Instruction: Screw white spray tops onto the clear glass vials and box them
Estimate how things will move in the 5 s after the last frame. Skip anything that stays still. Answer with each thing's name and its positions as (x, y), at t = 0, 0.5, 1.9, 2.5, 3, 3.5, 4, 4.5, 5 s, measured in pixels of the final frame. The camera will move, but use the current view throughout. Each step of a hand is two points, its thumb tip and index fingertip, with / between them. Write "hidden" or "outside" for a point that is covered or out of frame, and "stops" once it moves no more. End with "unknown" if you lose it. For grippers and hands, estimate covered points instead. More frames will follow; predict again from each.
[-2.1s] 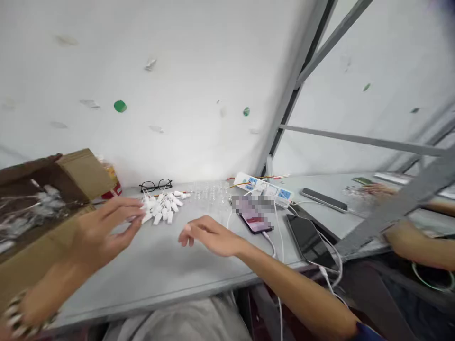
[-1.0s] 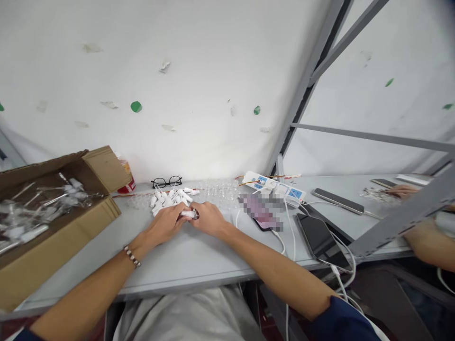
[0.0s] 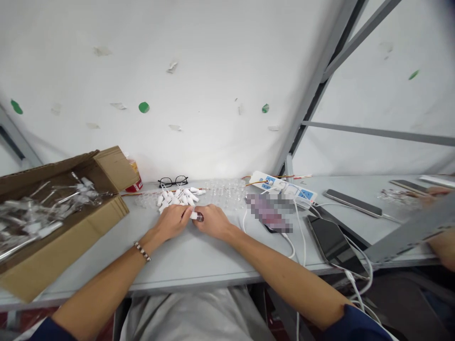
clear glass vial: (200, 217) (202, 205) (204, 209) hidden hidden hidden (206, 209) stops
white spray top: (193, 215) (192, 198) (193, 213) (192, 205) (192, 204) (206, 190) (197, 207) (196, 209) (193, 207)
left hand: (192, 207)/(186, 220) (190, 202)/(190, 209) (194, 216)/(188, 227) (189, 212)/(187, 216) (191, 208)/(189, 207) (185, 205)/(187, 212) (156, 192)/(153, 195) (140, 208)/(140, 208) (180, 214)/(181, 208)
right hand: (197, 219)/(197, 221) (189, 202)/(194, 209) (191, 208)/(203, 226) (190, 202)/(200, 219) (190, 201)/(195, 214) (204, 188)/(208, 204) (193, 208)/(204, 214) stops

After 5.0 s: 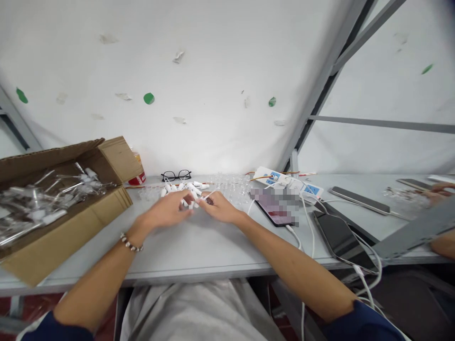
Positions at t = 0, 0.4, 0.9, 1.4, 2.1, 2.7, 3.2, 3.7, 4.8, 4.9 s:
clear glass vial: (209, 201) (208, 202) (208, 200) (227, 181) (227, 183) hidden hidden hidden hidden hidden
left hand: (184, 205)/(185, 200) (198, 207)/(195, 208) (175, 193)/(174, 189) (184, 199)/(183, 197) (184, 201)/(184, 202) (185, 199)/(186, 201) (188, 200)/(188, 200) (111, 189)/(98, 178) (189, 216)/(197, 211) (188, 216)/(200, 213)
right hand: (196, 201)/(208, 209) (194, 201)/(201, 211) (198, 202)/(201, 206) (219, 177)/(213, 174) (214, 181)/(215, 179) (204, 182)/(205, 180) (203, 183)/(202, 180) (200, 190)/(198, 185) (188, 220)/(196, 211) (188, 219)/(202, 214)

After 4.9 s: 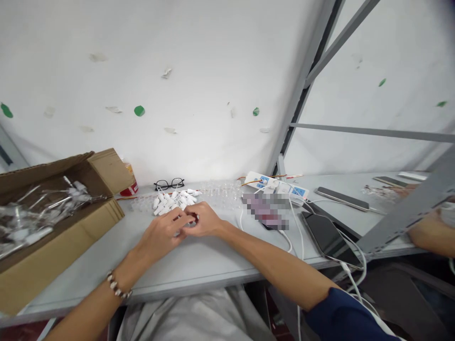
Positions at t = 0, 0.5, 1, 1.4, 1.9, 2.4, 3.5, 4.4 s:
clear glass vial: (191, 221) (197, 200) (190, 217) (189, 219) (191, 216) (190, 219) (202, 199) (193, 212)
white spray top: hidden (185, 203) (177, 218) (176, 220) (180, 219) (178, 220) (157, 205) (176, 219)
left hand: (182, 226)/(193, 222) (174, 217)/(173, 206) (177, 222)/(182, 215) (178, 218)/(169, 232) (177, 218)/(173, 222) (177, 218)/(171, 230) (157, 203)/(155, 213) (177, 220)/(175, 232)
right hand: (181, 228)/(195, 223) (187, 205)/(189, 204) (176, 229)/(189, 225) (186, 222)/(185, 219) (190, 220)/(188, 219) (188, 221)/(188, 220) (186, 197)/(199, 209) (177, 213)/(189, 222)

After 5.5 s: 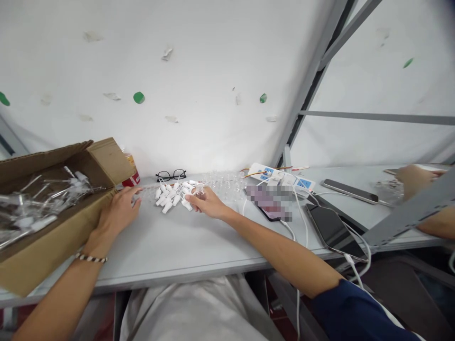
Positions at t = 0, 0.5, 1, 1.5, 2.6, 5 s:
clear glass vial: (200, 196) (194, 203) (203, 184) (218, 170) (222, 185) hidden
left hand: (142, 199)/(145, 191) (181, 212)/(180, 203) (175, 211)/(175, 205) (174, 215)/(180, 208) (174, 213)/(178, 212) (104, 193)/(93, 195)
right hand: (185, 198)/(196, 208) (178, 208)/(188, 214) (193, 181)/(198, 190) (207, 175)/(214, 170) (216, 193)/(219, 186) (205, 191)/(207, 184)

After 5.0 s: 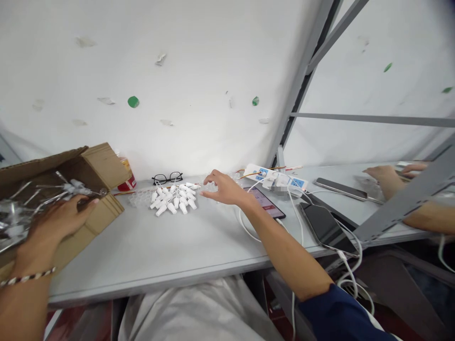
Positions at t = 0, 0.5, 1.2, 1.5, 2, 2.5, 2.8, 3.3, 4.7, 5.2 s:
clear glass vial: hidden hidden (187, 207) (195, 211) (189, 219) (187, 220) (190, 216) stops
white spray top: hidden hidden hidden (182, 210) (179, 220) (176, 220) (179, 216) (178, 218) (178, 221) (180, 225)
right hand: (202, 194)/(204, 187) (201, 193)/(204, 187) (179, 207)/(184, 215) (190, 218)/(196, 217) (184, 226)/(191, 225) (182, 223)/(184, 222) (185, 221)/(188, 221) (185, 223)/(190, 223) (175, 224)/(190, 227) (178, 229)/(192, 232)

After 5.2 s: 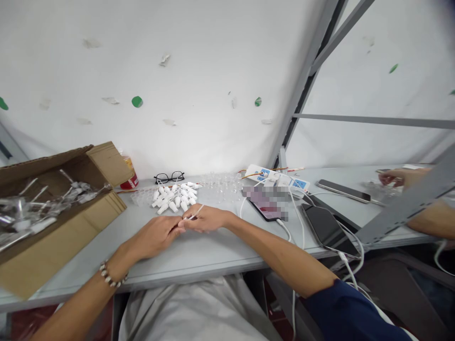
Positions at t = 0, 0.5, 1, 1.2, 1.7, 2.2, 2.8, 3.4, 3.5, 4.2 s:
clear glass vial: (193, 217) (201, 200) (200, 202) (199, 202) (199, 202) (199, 204) (191, 215) (197, 197) stops
white spray top: (181, 223) (190, 203) (186, 206) (185, 206) (185, 207) (185, 208) (184, 218) (187, 193) (186, 193) (185, 202)
left hand: (183, 226)/(181, 234) (184, 231)/(175, 247) (153, 205)/(148, 208) (144, 207)/(142, 209) unknown
right hand: (179, 227)/(193, 230) (185, 208)/(195, 215) (183, 208)/(196, 212) (184, 208)/(197, 212) (183, 208)/(195, 212) (182, 209)/(196, 212) (175, 224)/(189, 225) (189, 198)/(194, 205) (189, 201)/(194, 207) (192, 202)/(189, 202)

